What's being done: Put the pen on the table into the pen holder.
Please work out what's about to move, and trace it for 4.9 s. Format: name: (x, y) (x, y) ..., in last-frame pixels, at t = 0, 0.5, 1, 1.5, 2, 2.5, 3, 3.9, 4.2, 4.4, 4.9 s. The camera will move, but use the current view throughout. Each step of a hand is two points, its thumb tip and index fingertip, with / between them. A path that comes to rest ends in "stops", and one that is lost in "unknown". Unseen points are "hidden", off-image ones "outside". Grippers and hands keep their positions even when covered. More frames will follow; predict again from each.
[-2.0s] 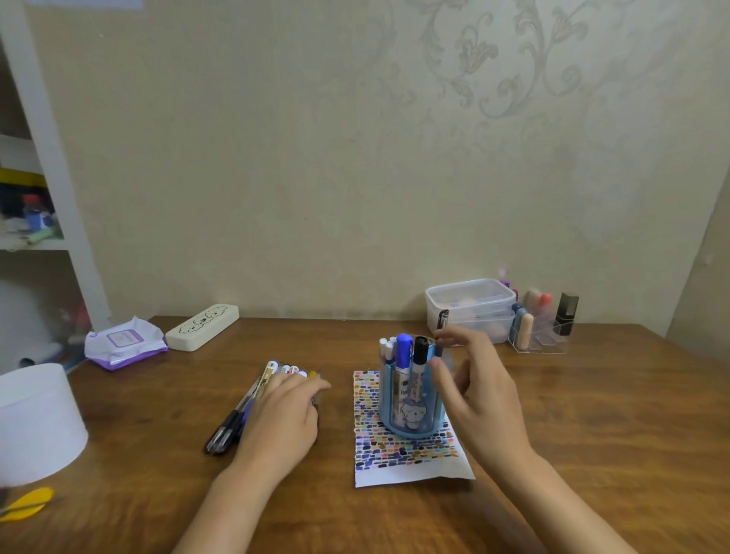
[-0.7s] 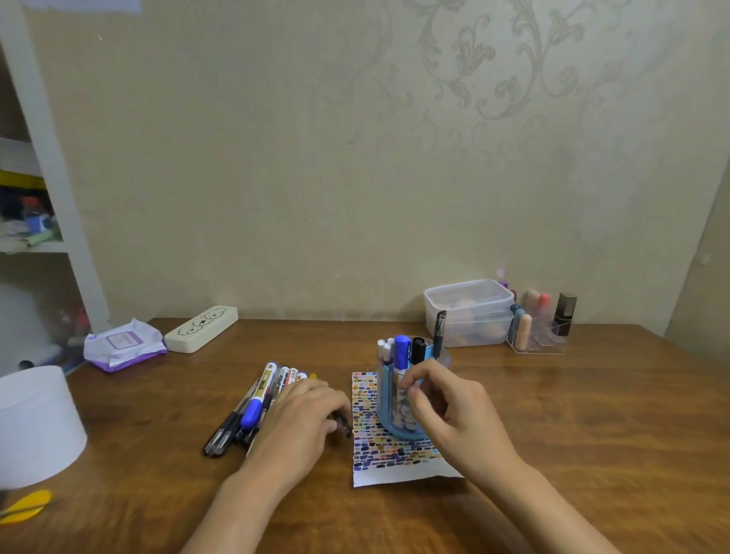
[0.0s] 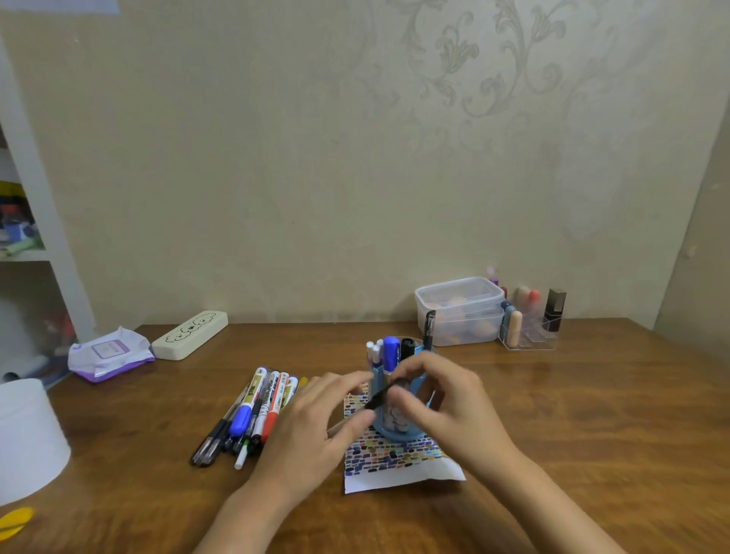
blue pen holder: (397, 411) (405, 400) (408, 396) (408, 394) (403, 396) (380, 392) (380, 392) (388, 407) (397, 402) stops
black gel pen: (372, 404) (488, 333) (458, 337) (435, 360) (429, 371) (430, 359) (430, 359) hidden hidden hidden hidden
yellow paint marker: (302, 384) (302, 384) (302, 384) (302, 384) (302, 384) (302, 384) (310, 430) (391, 383) (426, 352) (441, 340) (432, 345)
left hand: (373, 411)/(375, 375) (382, 410)/(394, 366) (375, 403)/(377, 357) (375, 405)/(369, 351) (377, 405)/(369, 349) (290, 404)/(315, 390) (310, 421)/(339, 408) (365, 393)/(375, 357) (366, 396)/(376, 355) (367, 399)/(380, 363) (375, 407)/(384, 364)
right hand: (392, 393)/(391, 382) (537, 294)/(524, 287) (488, 305)/(483, 296) (449, 328)/(446, 313) (443, 341)/(441, 322) (388, 398)/(375, 399) (368, 426)/(356, 422) (396, 377)/(405, 377) (456, 331)/(460, 337) (473, 319)/(472, 314) (458, 324)/(472, 304)

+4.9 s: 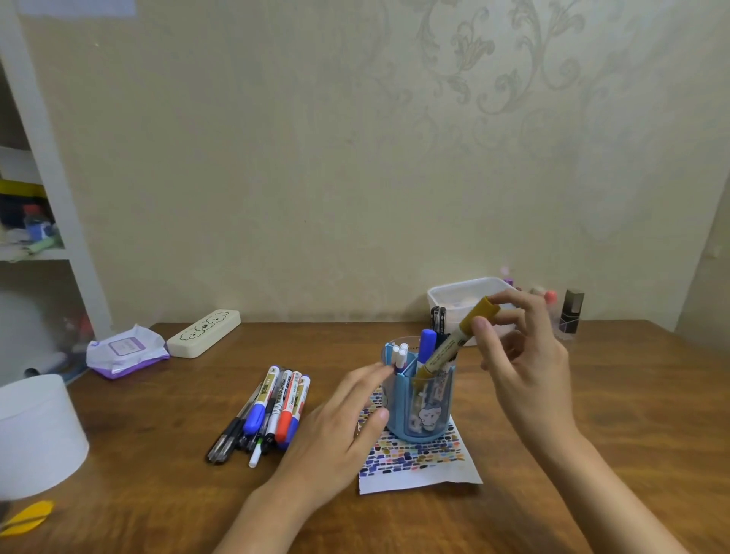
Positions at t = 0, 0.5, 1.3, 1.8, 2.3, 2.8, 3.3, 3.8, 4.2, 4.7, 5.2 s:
blue pen holder: (419, 402) (415, 403) (404, 402) (404, 402) (404, 402) (404, 402) (404, 402) (421, 401) (419, 401) stops
yellow paint marker: (452, 344) (419, 381) (393, 367) stops
blue-capped white marker: (295, 409) (295, 409) (295, 409) (295, 409) (317, 431) (357, 419) (428, 362) (464, 338) (436, 331) (427, 357) (422, 376)
left hand: (390, 407)/(399, 364) (386, 404)/(401, 365) (311, 402)/(326, 373) (320, 400)/(332, 372) (316, 423)/(351, 397) (355, 416)/(374, 402) (378, 392)/(381, 376) (400, 396)/(386, 345) (396, 392)/(390, 350) (404, 383)/(399, 358) (397, 394)/(394, 353)
right hand: (476, 324)/(490, 303) (431, 356)/(422, 336) (435, 375)/(430, 348) (424, 386)/(415, 362) (420, 390)/(411, 384) (380, 445)/(378, 414) (443, 348)/(451, 350) (466, 324)/(475, 330) (435, 313)/(442, 313) (424, 342)/(433, 317) (428, 359)/(434, 335)

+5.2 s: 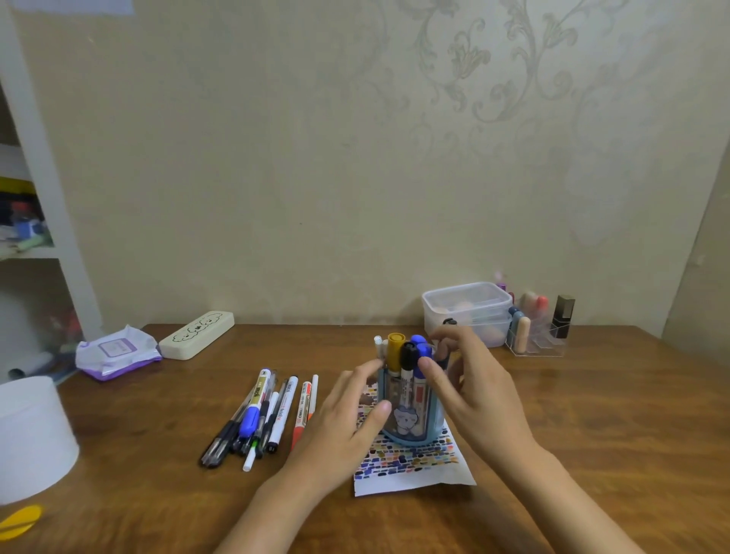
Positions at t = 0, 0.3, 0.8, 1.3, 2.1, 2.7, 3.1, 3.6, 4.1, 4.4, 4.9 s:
blue-capped white marker: (421, 383) (436, 345) stops
thin white pen with orange band: (313, 399) (313, 399) (313, 399) (332, 438) (411, 384) (458, 382) (473, 359) (446, 385) (440, 362) stops
red-capped marker: (301, 416) (301, 416) (301, 416) (301, 416) (301, 416) (301, 416) (301, 416) (301, 416) (301, 416) (301, 416) (316, 432)
left hand: (392, 398)/(389, 357) (316, 393)/(331, 383) (316, 405)/(338, 400) (339, 426)/(350, 425) (367, 387)/(381, 352) (365, 391)/(383, 362) (378, 401)/(395, 361) (376, 404)/(397, 368) (364, 398)/(385, 359) (307, 408)/(309, 385) (305, 420)/(340, 410)
right hand: (423, 363)/(430, 340) (403, 388)/(408, 389) (383, 422)/(388, 426) (370, 445)/(371, 432) (429, 350)/(432, 355) (471, 325)/(467, 334) (496, 313)/(492, 318) (458, 337)/(465, 332) (445, 357)/(434, 337) (412, 388)/(396, 380) (391, 410)/(375, 411)

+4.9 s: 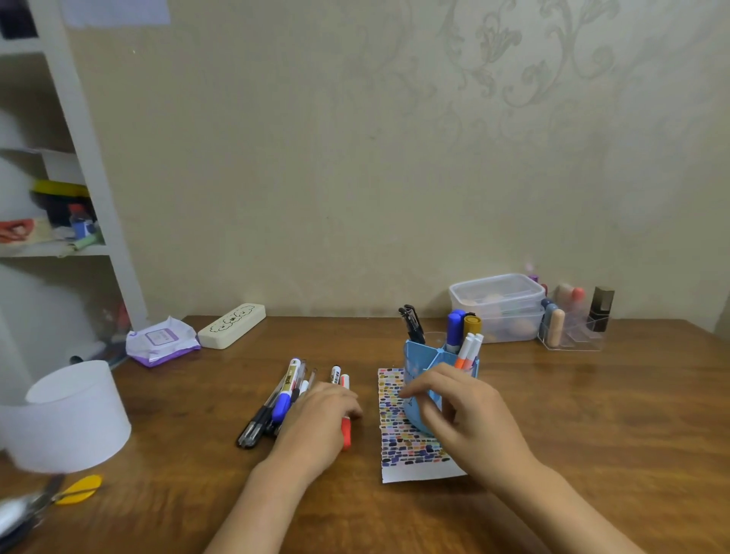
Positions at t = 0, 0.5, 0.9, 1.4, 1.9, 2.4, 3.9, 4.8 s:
blue pen holder: (429, 383) (429, 383) (429, 383) (445, 392) (443, 394) stops
red-capped marker: (346, 414) (389, 407) (422, 379) (479, 343) (486, 335) (443, 375) (441, 381) (441, 381)
white marker with black ends: (334, 376) (334, 376) (334, 376) (334, 376) (334, 376) (334, 376) (401, 403) (430, 368)
left hand: (334, 407)/(368, 399) (374, 405)/(393, 395) (408, 395)/(414, 367) (406, 386)/(412, 351) (411, 395)/(413, 351) (404, 391)/(416, 355) (381, 408)/(397, 394) (400, 396)/(405, 373)
right hand: (418, 399)/(403, 399) (398, 416)/(389, 392) (409, 390)/(413, 379) (494, 323)/(487, 327) (503, 320)/(496, 322) (447, 354)/(444, 344) (460, 356)/(460, 355) (447, 352)/(448, 344)

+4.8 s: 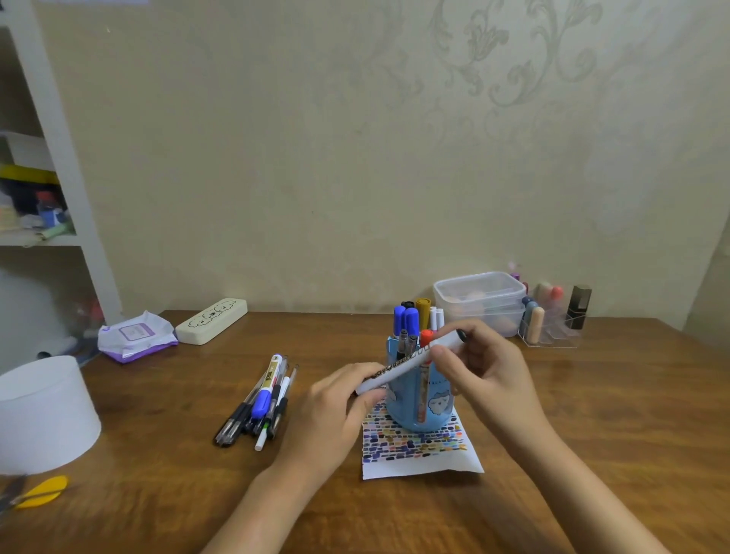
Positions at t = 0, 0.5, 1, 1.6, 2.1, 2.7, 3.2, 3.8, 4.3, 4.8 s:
white marker with black ends: (411, 362) (493, 330) (448, 355) (436, 363) stops
blue-capped marker with yellow label: (267, 387) (267, 387) (267, 387) (267, 387) (278, 364) (313, 361) (356, 371) (440, 345) (490, 314) (449, 341)
left hand: (383, 392)/(388, 368) (397, 393)/(404, 352) (393, 391)/(403, 355) (311, 388)/(316, 362) (279, 388)/(298, 363) (306, 368)/(326, 340) (346, 369)/(363, 326) (370, 371)/(382, 334) (400, 393)/(400, 343) (400, 392)/(398, 340)
right hand: (430, 348)/(431, 340) (528, 296)/(515, 311) (457, 332)/(456, 322) (443, 344)/(444, 318) (446, 343)/(444, 318) (446, 346)/(446, 323) (393, 397)/(388, 362) (434, 359)/(431, 352) (483, 325)/(525, 265) (449, 350)/(454, 292)

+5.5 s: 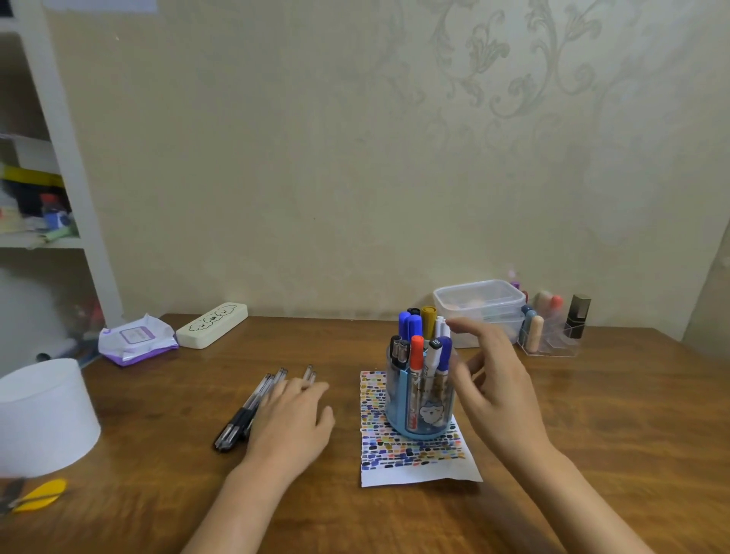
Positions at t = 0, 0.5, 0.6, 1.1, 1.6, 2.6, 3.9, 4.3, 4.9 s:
black gel pen: (311, 379) (312, 381) (332, 383) (338, 396) (342, 443) (392, 391) (442, 363) (432, 374) (429, 378)
left hand: (331, 396)/(329, 371) (341, 406)/(343, 376) (343, 399)/(351, 372) (324, 419)/(361, 403) (332, 423)/(364, 421) (376, 391)/(391, 364) (383, 404)/(398, 353) (378, 403)/(402, 358) (330, 399)/(331, 360)
right hand: (450, 359)/(447, 323) (449, 362)/(443, 326) (450, 363)/(443, 327) (449, 361)/(444, 326) (450, 359)/(442, 328) (408, 384)/(406, 379) (458, 341)/(476, 317) (450, 354)/(438, 332) (449, 361)/(435, 341)

